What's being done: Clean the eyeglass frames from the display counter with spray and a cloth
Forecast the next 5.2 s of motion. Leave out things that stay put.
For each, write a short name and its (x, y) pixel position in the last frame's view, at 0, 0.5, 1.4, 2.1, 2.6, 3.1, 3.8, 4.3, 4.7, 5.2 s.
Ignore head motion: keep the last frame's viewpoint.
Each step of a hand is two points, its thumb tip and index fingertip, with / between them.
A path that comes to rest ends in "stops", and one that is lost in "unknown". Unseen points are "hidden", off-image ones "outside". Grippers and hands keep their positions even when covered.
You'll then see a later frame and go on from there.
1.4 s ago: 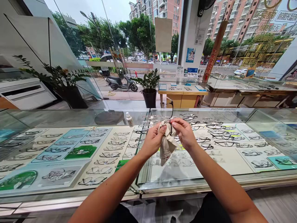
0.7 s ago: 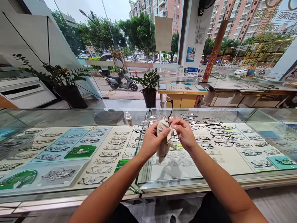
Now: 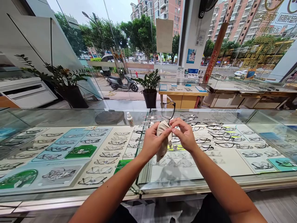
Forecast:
black half-rim eyeglasses: (170, 118) (170, 118) (172, 127) (166, 134) (167, 133) (166, 132) (167, 132) (167, 130) (167, 131) (169, 133)
left hand: (171, 128)/(167, 131) (170, 127)/(166, 131) (157, 118)/(160, 127) (160, 122)/(159, 128) (168, 130)/(164, 130) (167, 128)/(163, 133) (163, 123)/(161, 129) (165, 125)/(161, 126) (166, 126)/(162, 126) (167, 131)/(163, 127)
right hand: (171, 129)/(171, 132) (171, 129)/(174, 133) (170, 128)/(171, 132) (176, 131)/(177, 132) (176, 133)/(177, 132) (170, 134)/(173, 134) (169, 134)/(172, 136) (166, 132)/(169, 135) (166, 134)/(168, 135) (165, 136)/(165, 138)

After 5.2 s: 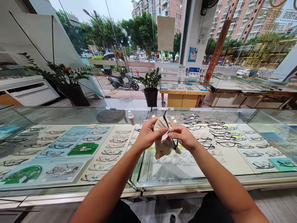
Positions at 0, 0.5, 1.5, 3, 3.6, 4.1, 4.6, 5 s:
black half-rim eyeglasses: (170, 131) (171, 131) (167, 137) (175, 100) (167, 86) (166, 78) (167, 79) (171, 78)
beige cleaning cloth: (163, 139) (164, 139) (159, 143) (147, 109) (141, 110) (138, 120) (140, 123) (140, 123)
left hand: (169, 129)/(165, 125) (165, 124)/(165, 124) (164, 120)/(160, 130) (171, 107)/(164, 77) (158, 89)/(143, 70) (158, 89)/(138, 69) (161, 90)/(143, 73) (161, 89)/(146, 69)
right hand: (167, 135)/(166, 136) (169, 132)/(168, 135) (166, 138)/(163, 141) (187, 89)/(186, 97) (208, 77)/(203, 89) (198, 86)/(200, 74) (182, 92)/(193, 74) (186, 89)/(197, 73)

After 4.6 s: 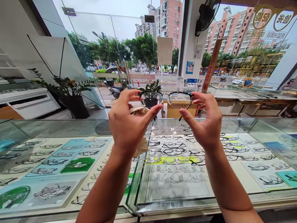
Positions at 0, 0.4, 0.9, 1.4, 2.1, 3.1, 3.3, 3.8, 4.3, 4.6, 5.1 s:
black half-rim eyeglasses: (166, 99) (170, 97) (170, 97) (169, 97) (169, 97) (169, 94) (169, 95) (172, 99) stops
beige cleaning cloth: (141, 141) (140, 141) (140, 140) (141, 139) (139, 112) (143, 111) (142, 111) (144, 113) (144, 113) (144, 113) (149, 131)
left hand: (160, 108)/(144, 93) (161, 107)/(147, 90) (159, 107)/(147, 90) (161, 106)/(149, 90) (161, 107)/(148, 89) (163, 105)/(146, 87) (162, 105)/(144, 87) (164, 108)/(148, 88) (164, 109)/(147, 89) (164, 109)/(148, 89) (167, 108)/(148, 92)
right hand: (180, 110)/(190, 94) (184, 108)/(194, 92) (186, 106)/(193, 91) (186, 106)/(191, 91) (186, 107)/(191, 92) (184, 108)/(196, 87) (189, 106)/(195, 88) (200, 98)/(197, 96) stops

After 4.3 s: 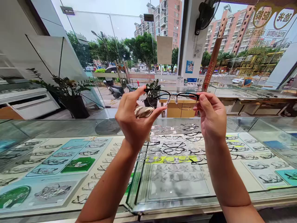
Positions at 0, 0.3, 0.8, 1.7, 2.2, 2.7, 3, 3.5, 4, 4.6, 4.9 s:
black half-rim eyeglasses: (173, 98) (173, 98) (172, 100) (171, 100) (171, 101) (170, 98) (171, 98) (175, 105) (170, 112) (185, 100) (190, 118)
beige cleaning cloth: (143, 112) (144, 112) (148, 130) (156, 133) (155, 134) (157, 136) (158, 136) (157, 144) (153, 151) (146, 145) (133, 156)
left hand: (163, 108)/(147, 88) (164, 108)/(148, 88) (167, 108)/(147, 92) (167, 107)/(143, 98) (170, 108)/(142, 97) (163, 103)/(145, 92) (161, 102)/(146, 93) (160, 99)/(164, 104) (166, 103)/(167, 111) (170, 110)/(163, 112) (167, 123)/(159, 122)
right hand: (200, 95)/(198, 95) (201, 95)/(198, 95) (200, 96)/(197, 95) (198, 96)/(195, 97) (195, 97)/(193, 97) (199, 96)/(195, 98) (200, 96)/(195, 99) (192, 108)/(194, 110) (175, 118)/(172, 115) (183, 115)/(183, 114) (192, 127)/(193, 124)

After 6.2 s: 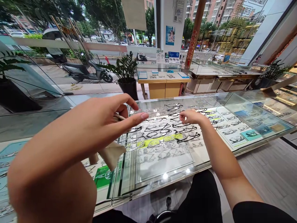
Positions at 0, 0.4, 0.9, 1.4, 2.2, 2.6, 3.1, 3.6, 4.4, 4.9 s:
beige cleaning cloth: (110, 154) (107, 155) (110, 162) hidden (118, 168) (112, 169) (107, 173) (107, 174) hidden (98, 182)
thin black eyeglasses: hidden hidden (180, 115) (170, 109) (153, 121) (152, 122) (153, 123) (155, 121) (158, 119) (162, 113)
left hand: (146, 122)/(136, 115) (145, 119)/(137, 117) (145, 122)/(139, 119) (150, 118)/(139, 119) (152, 120)/(151, 121) (150, 121)/(150, 119) (152, 123)/(149, 121) (151, 121)/(150, 120) (131, 113)/(129, 110) (155, 128)/(159, 123)
right hand: (185, 122)/(182, 122) (180, 114)/(183, 118) (182, 117)/(180, 119) (175, 108)/(172, 108) (157, 128)/(151, 126) (158, 126)/(152, 124) (156, 123)/(157, 124) (157, 122)/(158, 124) (160, 120)/(163, 122) (164, 116)/(165, 117)

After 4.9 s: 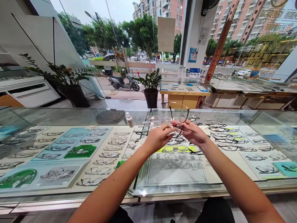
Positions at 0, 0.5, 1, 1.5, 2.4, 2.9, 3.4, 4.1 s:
thin black eyeglasses: (180, 121) (181, 123) (190, 117) (191, 117) (191, 119) (182, 124) (174, 132) (179, 125)
small spray bottle: (129, 120) (129, 120) (129, 120) (129, 120) (127, 117) (153, 124) (160, 128) (154, 122)
left hand: (172, 134)/(177, 130) (173, 132)/(172, 131) (166, 126)/(166, 119) (152, 122)/(152, 116) (133, 119)/(131, 116) (148, 111)/(155, 125) (167, 125)/(164, 130) (158, 118)/(156, 123)
right hand: (183, 124)/(182, 125) (184, 122)/(183, 123) (192, 117)/(192, 118) (192, 117)/(192, 118) (191, 119)/(190, 120) (183, 123)/(183, 125) (173, 132)/(173, 135) (180, 124)/(181, 127)

